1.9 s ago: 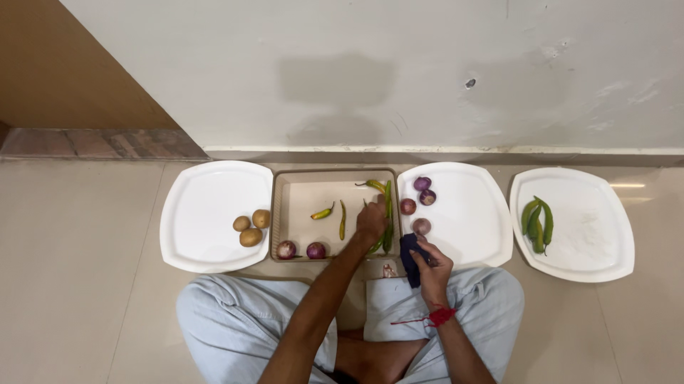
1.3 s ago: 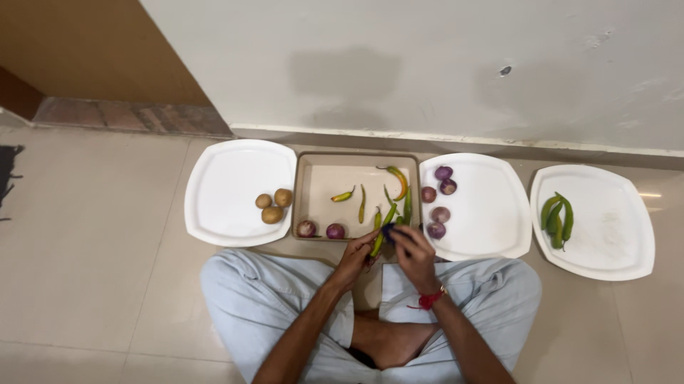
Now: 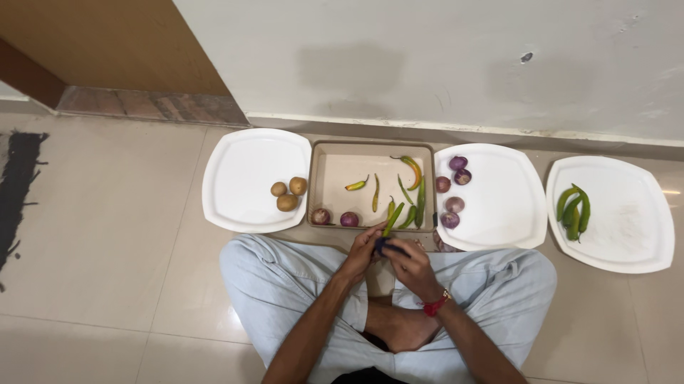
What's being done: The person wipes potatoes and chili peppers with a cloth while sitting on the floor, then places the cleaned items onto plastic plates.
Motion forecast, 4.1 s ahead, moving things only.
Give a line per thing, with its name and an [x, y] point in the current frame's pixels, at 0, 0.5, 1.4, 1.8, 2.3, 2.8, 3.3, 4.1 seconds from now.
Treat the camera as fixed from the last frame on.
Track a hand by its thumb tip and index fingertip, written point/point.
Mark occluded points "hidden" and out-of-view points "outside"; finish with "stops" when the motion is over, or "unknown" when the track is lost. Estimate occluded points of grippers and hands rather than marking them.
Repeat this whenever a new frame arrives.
dark blue cloth: [384, 246] [398, 229] [395, 236] [390, 236] [394, 233] [381, 247] stops
left hand: [379, 232]/[388, 223] [385, 241]/[395, 228] [386, 238]/[393, 242] [380, 233]/[389, 241] [384, 235]/[387, 248] [375, 232]/[387, 231] [378, 235]/[390, 227] [379, 237]/[393, 234]
right hand: [392, 256]/[385, 250] [406, 235]/[400, 229] [402, 244]/[397, 237] [399, 245]/[393, 236] [403, 242]/[398, 233] [389, 256]/[384, 250] [393, 260]/[387, 253] [394, 258]/[388, 251]

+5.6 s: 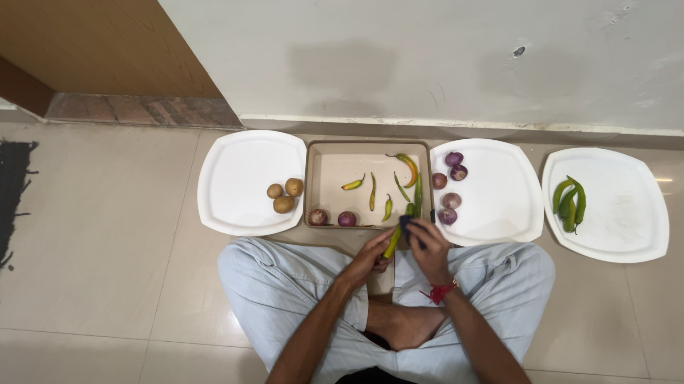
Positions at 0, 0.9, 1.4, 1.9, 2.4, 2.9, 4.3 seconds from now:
dark blue cloth: [406, 225] [394, 233] [386, 243] [377, 245] [391, 235] [398, 234] [398, 231]
left hand: [387, 242]/[395, 228] [384, 243]/[390, 226] [385, 256]/[389, 228] [381, 251]/[386, 230] [380, 249]/[384, 229] [381, 252]/[385, 234] [378, 238]/[384, 244]
right hand: [414, 233]/[409, 223] [402, 241]/[397, 232] [397, 255]/[389, 249] [390, 257]/[383, 250] [400, 245]/[394, 235] stops

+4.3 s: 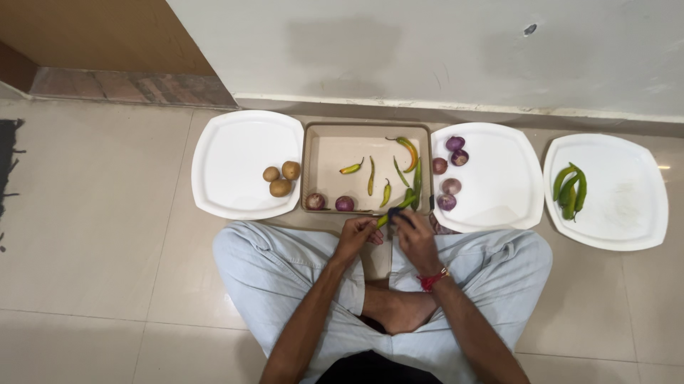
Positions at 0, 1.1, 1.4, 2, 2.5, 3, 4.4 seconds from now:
dark blue cloth: [394, 215] [382, 222] [393, 217] [389, 222] [384, 221] [380, 224] [398, 216]
right hand: [400, 226]/[394, 216] [390, 237]/[383, 225] [397, 230]/[392, 218] [394, 229]/[390, 219] [391, 231]/[385, 223] [388, 237]/[382, 228] [404, 225]/[398, 215]

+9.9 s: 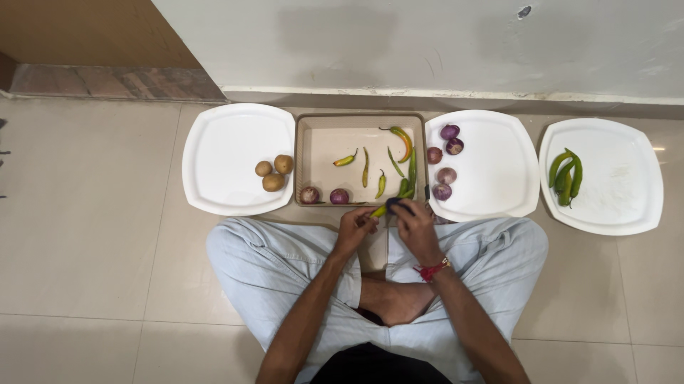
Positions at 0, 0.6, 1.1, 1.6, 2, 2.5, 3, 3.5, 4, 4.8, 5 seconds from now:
dark blue cloth: [393, 205] [380, 213] [377, 215] [387, 208] [381, 213] [394, 204] [403, 199] [406, 200] [387, 209] [379, 216] [382, 213]
left hand: [377, 219]/[380, 209] [370, 215]/[379, 207] [368, 215]/[382, 210] [374, 222]/[381, 210] [372, 222]/[378, 211] [371, 222]/[377, 210] [374, 222]/[375, 208] [380, 218]/[374, 211] [369, 208]/[377, 222] [371, 211]/[378, 211] [372, 211]/[379, 213]
right hand: [400, 216]/[394, 205] [388, 223]/[381, 214] [386, 228]/[379, 219] [396, 219]/[388, 209] [389, 226]/[382, 215] [401, 215]/[395, 204] [408, 212]/[404, 200] [411, 210]/[407, 199] [395, 218]/[389, 209] [387, 224]/[381, 216] [389, 223]/[383, 215]

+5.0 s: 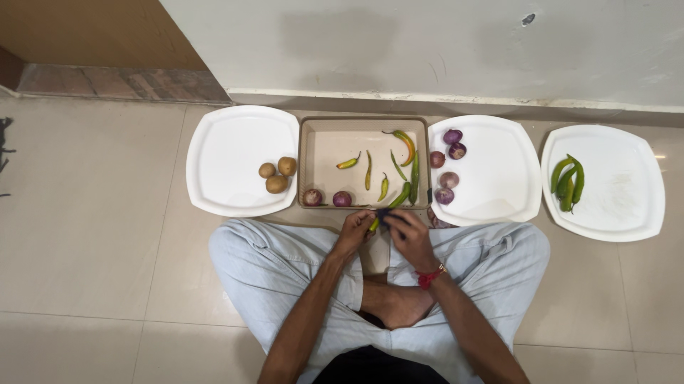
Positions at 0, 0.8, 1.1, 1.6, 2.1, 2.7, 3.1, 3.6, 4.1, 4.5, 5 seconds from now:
dark blue cloth: [384, 217] [378, 222] [377, 225] [376, 227] [382, 223] [404, 208] [382, 220] [385, 218] [395, 215] [381, 227] [386, 221]
left hand: [373, 214]/[381, 216] [372, 213]/[383, 210] [372, 214]/[381, 204] [375, 220]/[386, 208] [374, 221]/[388, 208] [377, 224]/[391, 211] [374, 219]/[388, 208] [375, 221]/[387, 206] [380, 229]/[391, 205] [375, 228]/[389, 208] [373, 227]/[388, 208]
right hand: [391, 226]/[385, 218] [386, 230]/[381, 223] [383, 236]/[377, 228] [387, 238]/[380, 231] [391, 233]/[384, 226] [413, 214]/[409, 204] [393, 230]/[386, 222] [394, 227]/[388, 220] [404, 221]/[399, 215] [392, 237]/[386, 231] [395, 229]/[390, 222]

